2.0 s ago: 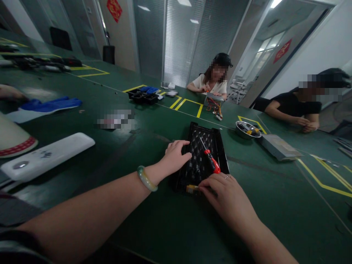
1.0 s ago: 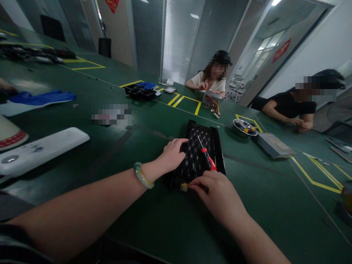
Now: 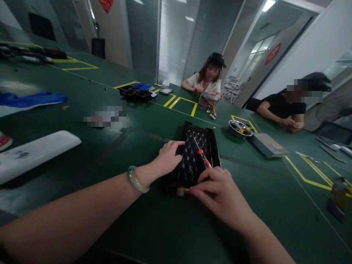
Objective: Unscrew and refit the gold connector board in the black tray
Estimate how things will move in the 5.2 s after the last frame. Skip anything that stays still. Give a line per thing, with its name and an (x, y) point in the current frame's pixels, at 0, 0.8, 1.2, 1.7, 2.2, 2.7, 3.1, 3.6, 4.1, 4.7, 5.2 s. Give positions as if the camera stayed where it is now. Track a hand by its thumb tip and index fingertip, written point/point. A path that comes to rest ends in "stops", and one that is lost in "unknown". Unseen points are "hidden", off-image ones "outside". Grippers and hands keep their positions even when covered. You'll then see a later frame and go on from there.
red and black screwdriver: (204, 159) (204, 160) (204, 163) (191, 159) (199, 168) (200, 171) (200, 174) (237, 163) (249, 177) (238, 168) (240, 163)
left hand: (178, 156)/(184, 144) (178, 157)/(184, 145) (178, 157)/(184, 145) (184, 155)/(185, 145) (193, 154)/(195, 163) (197, 160)/(201, 171) (196, 163)/(203, 172) (181, 153)/(181, 138) (178, 155)/(180, 138) (184, 152)/(185, 139) (194, 176)/(197, 166)
right hand: (196, 188)/(193, 190) (206, 175)/(208, 160) (209, 176)/(204, 160) (216, 168)/(208, 156) (210, 173)/(198, 159) (211, 172)/(199, 165) (213, 174)/(201, 150) (234, 165)/(242, 150) (238, 172)/(236, 172) (231, 163)/(229, 164) (244, 154)/(241, 158)

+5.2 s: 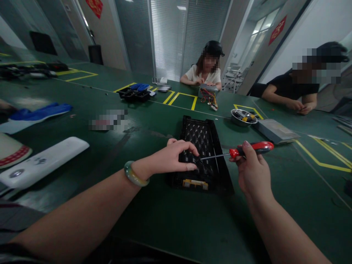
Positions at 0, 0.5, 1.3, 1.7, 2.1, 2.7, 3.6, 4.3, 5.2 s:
red and black screwdriver: (242, 151) (241, 153) (233, 156) (231, 155) (231, 155) (231, 156) (234, 157) (233, 160) (237, 164)
left hand: (196, 168)/(198, 157) (195, 166)/(193, 167) (189, 176)/(188, 176) (190, 177)/(187, 179) (190, 176)/(185, 177) (191, 176)/(186, 175) (190, 176)/(185, 174) (186, 174)/(185, 175) (185, 177)/(185, 176)
right hand: (245, 141)/(244, 146) (241, 143)/(239, 148) (231, 148)/(230, 153) (229, 147)/(228, 154) (229, 147)/(227, 152) (229, 148)/(227, 152) (230, 152)/(229, 154) (227, 156)/(227, 157) (230, 161)/(229, 161)

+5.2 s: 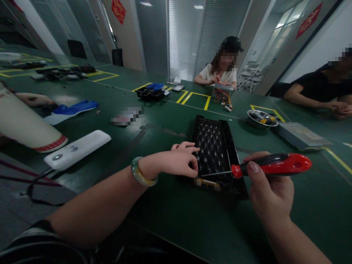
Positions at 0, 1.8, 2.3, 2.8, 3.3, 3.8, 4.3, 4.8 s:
red and black screwdriver: (256, 167) (253, 167) (253, 167) (263, 173) (251, 172) (240, 172) (262, 168) (258, 173)
right hand: (249, 163)/(246, 163) (245, 162)/(242, 162) (243, 164)/(242, 162) (253, 167)/(250, 170) (241, 168)/(240, 166) (229, 178)/(247, 154) (245, 170)/(271, 158) (241, 177)/(253, 156)

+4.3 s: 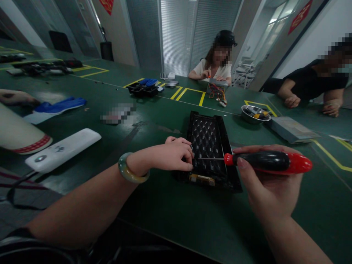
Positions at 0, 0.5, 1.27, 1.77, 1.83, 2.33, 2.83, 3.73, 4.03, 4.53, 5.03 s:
red and black screwdriver: (254, 161) (250, 166) (237, 164) (238, 168) (239, 170) (260, 160) (241, 158) (266, 147) (259, 148) (253, 151) (253, 152)
left hand: (192, 168)/(189, 170) (193, 168)/(189, 170) (193, 168)/(187, 170) (192, 170)/(189, 169) (192, 170)/(188, 169) (191, 169)/(188, 170) (196, 163)/(192, 164) (202, 163)/(206, 168) stops
right hand: (238, 163)/(264, 150) (234, 171)/(246, 149) (230, 170)/(226, 159) (223, 174)/(229, 144) (223, 174)/(230, 144) (242, 159)/(253, 136) (230, 158)/(231, 144) (262, 142)/(262, 138) (259, 143)/(256, 140) (255, 145)/(251, 145) (255, 146)/(252, 146)

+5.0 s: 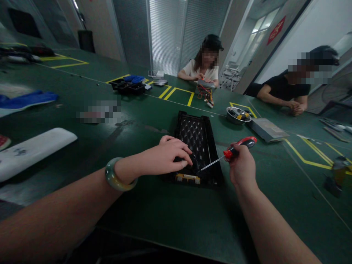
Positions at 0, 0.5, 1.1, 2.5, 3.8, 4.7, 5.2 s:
red and black screwdriver: (234, 150) (237, 149) (237, 149) (240, 151) (247, 154) (256, 156) (254, 156)
left hand: (186, 162)/(190, 167) (187, 169)/(193, 173) (187, 169)/(193, 172) (191, 175)/(203, 180) (195, 184)/(198, 178) (197, 174)/(199, 172) (200, 173)/(200, 172)
right hand: (235, 145)/(234, 145) (238, 145)/(236, 144) (238, 146)/(237, 144) (239, 146)/(240, 145) (246, 152)/(245, 148) (252, 153)/(254, 150) (249, 153)/(251, 150)

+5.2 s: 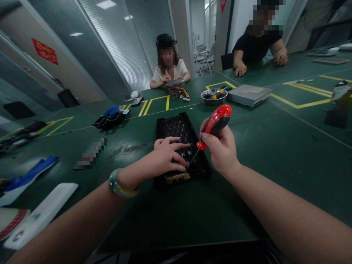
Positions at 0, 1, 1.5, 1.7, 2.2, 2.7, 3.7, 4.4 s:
red and black screwdriver: (208, 135) (204, 139) (199, 143) (191, 148) (189, 142) (190, 137) (198, 131) (179, 143)
left hand: (185, 168)/(186, 167) (182, 170)/(187, 170) (181, 172)/(185, 171) (179, 173)/(184, 173) (177, 174)/(180, 173) (176, 175)/(176, 175) (177, 174)/(179, 177) (158, 148)/(163, 151)
right hand: (203, 134)/(203, 131) (197, 143)/(197, 139) (191, 150)/(191, 148) (185, 153)/(186, 134) (186, 144)/(188, 134) (189, 138)/(194, 120) (197, 130)/(199, 113) (177, 149)/(179, 126)

